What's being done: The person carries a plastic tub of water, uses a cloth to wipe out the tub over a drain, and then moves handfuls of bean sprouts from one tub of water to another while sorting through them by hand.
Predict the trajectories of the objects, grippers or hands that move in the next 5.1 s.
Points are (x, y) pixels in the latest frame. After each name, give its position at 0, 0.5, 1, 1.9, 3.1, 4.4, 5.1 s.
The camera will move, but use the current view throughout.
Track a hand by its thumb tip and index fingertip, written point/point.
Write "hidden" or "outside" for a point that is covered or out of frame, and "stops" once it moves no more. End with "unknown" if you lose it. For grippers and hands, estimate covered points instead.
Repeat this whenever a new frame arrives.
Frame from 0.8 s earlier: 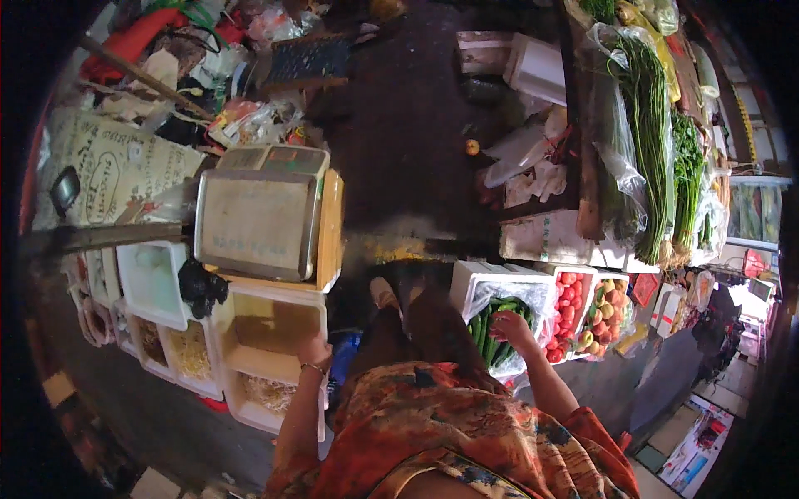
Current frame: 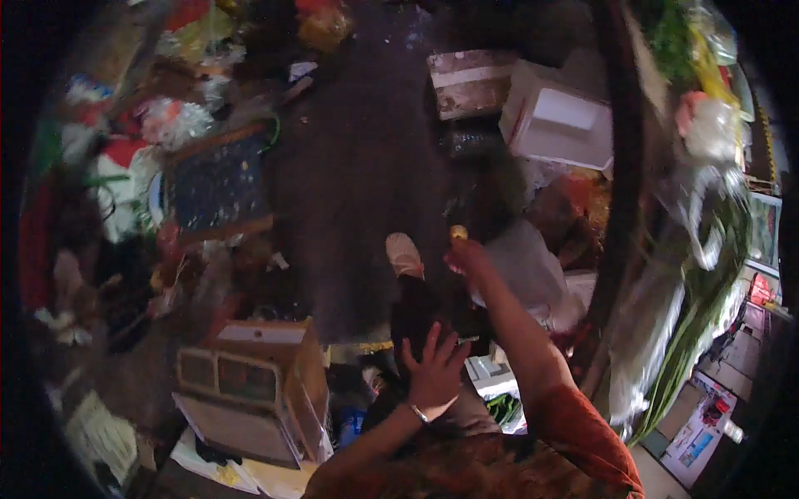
clear ribbed plastic bottle: (474, 141) (474, 141) (449, 183) (345, 485) outside outside outside
left hand: (452, 369)/(462, 345) (460, 316)/(461, 288) (458, 319)/(459, 297) (315, 487)/(346, 455) outside outside (203, 491)/(219, 458)
right hand: (453, 242)/(450, 243) (463, 138)/(462, 148) (457, 194)/(446, 193) (475, 476)/(480, 464) unknown

